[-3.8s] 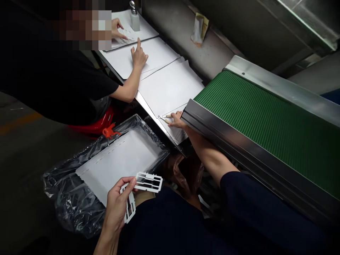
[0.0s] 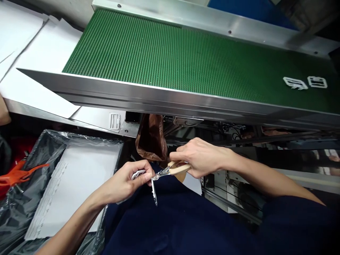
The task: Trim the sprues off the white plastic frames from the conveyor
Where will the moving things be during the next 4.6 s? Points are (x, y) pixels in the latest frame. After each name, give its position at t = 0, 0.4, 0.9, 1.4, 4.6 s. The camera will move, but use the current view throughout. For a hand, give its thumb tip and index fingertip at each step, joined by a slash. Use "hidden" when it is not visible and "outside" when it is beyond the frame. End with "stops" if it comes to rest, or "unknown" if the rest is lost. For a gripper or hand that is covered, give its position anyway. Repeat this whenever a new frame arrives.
wooden-handled cutting pliers: (170, 170) (179, 152) (177, 160) (174, 160) (299, 60)
white plastic frame: (154, 191) (151, 180) (153, 175) (151, 174) (151, 156)
white plastic frame: (138, 174) (145, 169) (139, 183) (138, 184) (149, 160)
left hand: (153, 172)/(150, 181) (155, 168)/(157, 161) (153, 159)/(162, 162) (151, 159)/(161, 164) (153, 130)/(162, 136)
right hand: (186, 166)/(180, 165) (179, 162)/(180, 156) (180, 168)/(177, 157) (183, 164)/(178, 155) (323, 59)/(317, 80)

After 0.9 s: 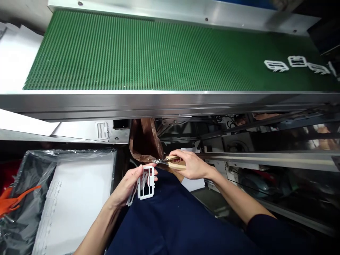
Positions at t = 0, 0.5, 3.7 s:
wooden-handled cutting pliers: (170, 162) (167, 163) (277, 41)
white plastic frame: (146, 182) (143, 183) (140, 165)
white plastic frame: (132, 193) (130, 196) (138, 169)
left hand: (144, 166)/(155, 166) (141, 167)/(153, 169) (138, 137)/(148, 142)
right hand: (173, 170)/(170, 159) (176, 166)/(170, 157) (300, 38)/(297, 60)

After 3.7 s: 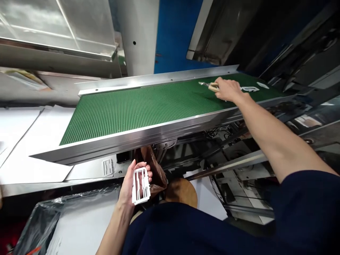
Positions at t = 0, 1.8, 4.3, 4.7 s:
wooden-handled cutting pliers: (210, 86) outside (206, 158) (197, 160)
white plastic frame: (141, 186) hidden (192, 168) (185, 172)
white plastic frame: (139, 190) hidden (172, 164) (164, 169)
left hand: (137, 162)/(145, 165) outside (191, 155)/(191, 156) (182, 157)/(184, 158)
right hand: (219, 84)/(227, 92) (315, 203)/(329, 199) (197, 176)/(195, 168) (191, 175)/(188, 170)

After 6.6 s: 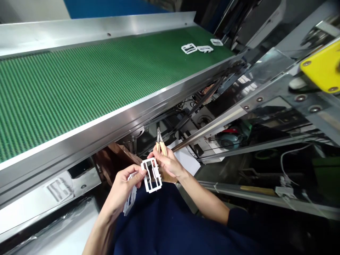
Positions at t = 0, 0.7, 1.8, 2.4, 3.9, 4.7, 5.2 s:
wooden-handled cutting pliers: (160, 144) (153, 140) (160, 136) (160, 137) (150, 184) (161, 163) (155, 170)
white plastic frame: (131, 198) (129, 198) (118, 193) (120, 194) (115, 198) (131, 192) (125, 204)
white plastic frame: (129, 201) (127, 200) (117, 196) (118, 196) (114, 199) (130, 194) (123, 207)
white plastic frame: (151, 175) (141, 170) (141, 160) (141, 161) (135, 205) (142, 194) (130, 194)
left hand: (146, 169)/(145, 177) (144, 167)/(147, 168) (127, 164)/(126, 166) (128, 164)/(127, 169) (131, 194)/(128, 203) (143, 190)/(144, 179) (126, 177)/(140, 172)
right hand: (156, 152)/(155, 153) (147, 155)/(147, 152) (153, 143)/(154, 145) (154, 145)/(153, 146) (163, 178)/(156, 176) (165, 167)/(165, 164) (157, 175)/(154, 166)

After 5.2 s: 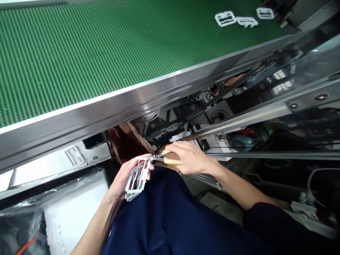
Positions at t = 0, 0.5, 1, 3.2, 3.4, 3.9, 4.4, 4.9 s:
wooden-handled cutting pliers: (166, 158) (166, 158) (159, 147) outside (168, 107) (156, 133) (147, 138) (146, 138)
white plastic frame: (133, 184) (132, 186) (134, 182) hidden (148, 167) (130, 190) (128, 189) (129, 186)
white plastic frame: (132, 187) (131, 188) (133, 185) hidden (147, 169) (129, 192) (127, 191) (129, 189)
white plastic frame: (139, 176) (136, 178) (138, 170) hidden (150, 166) (131, 187) (129, 186) (130, 184)
white plastic frame: (225, 18) (225, 18) (225, 18) (199, 38) (159, 141) (135, 164) (133, 163) (133, 162)
left hand: (137, 159)/(150, 156) (138, 163)/(150, 159) (136, 157)/(144, 151) unknown
right hand: (167, 163)/(165, 154) (170, 162)/(169, 158) (154, 156)/(155, 151) outside (173, 130)/(168, 118) (149, 146)/(152, 141) (142, 152)/(143, 145) (142, 151)/(142, 144)

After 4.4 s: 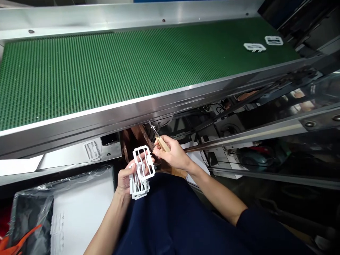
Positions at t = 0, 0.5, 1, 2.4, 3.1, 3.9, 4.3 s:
wooden-handled cutting pliers: (160, 140) (159, 140) (164, 142) (172, 141) (161, 175) (164, 172) (164, 171)
white plastic frame: (139, 184) (140, 183) (143, 165) (134, 166) (137, 177) (133, 177) (136, 177)
white plastic frame: (138, 186) (138, 185) (142, 166) (132, 167) (136, 178) (132, 178) (135, 178)
white plastic frame: (140, 182) (141, 181) (144, 164) (135, 164) (138, 176) (134, 177) (137, 176)
white plastic frame: (143, 162) (144, 162) (155, 159) (166, 167) (152, 190) stops
left hand: (137, 168)/(147, 153) (139, 166)/(147, 151) (161, 162)/(153, 149) (165, 150)/(160, 156) (150, 173)/(149, 177) (146, 175)/(146, 182) (149, 175)/(147, 182)
right hand: (155, 152)/(156, 146) (155, 151)/(155, 145) (156, 153)/(156, 147) (171, 155)/(161, 148) (153, 192)/(151, 177) (174, 173)/(168, 166) (175, 169)/(172, 165)

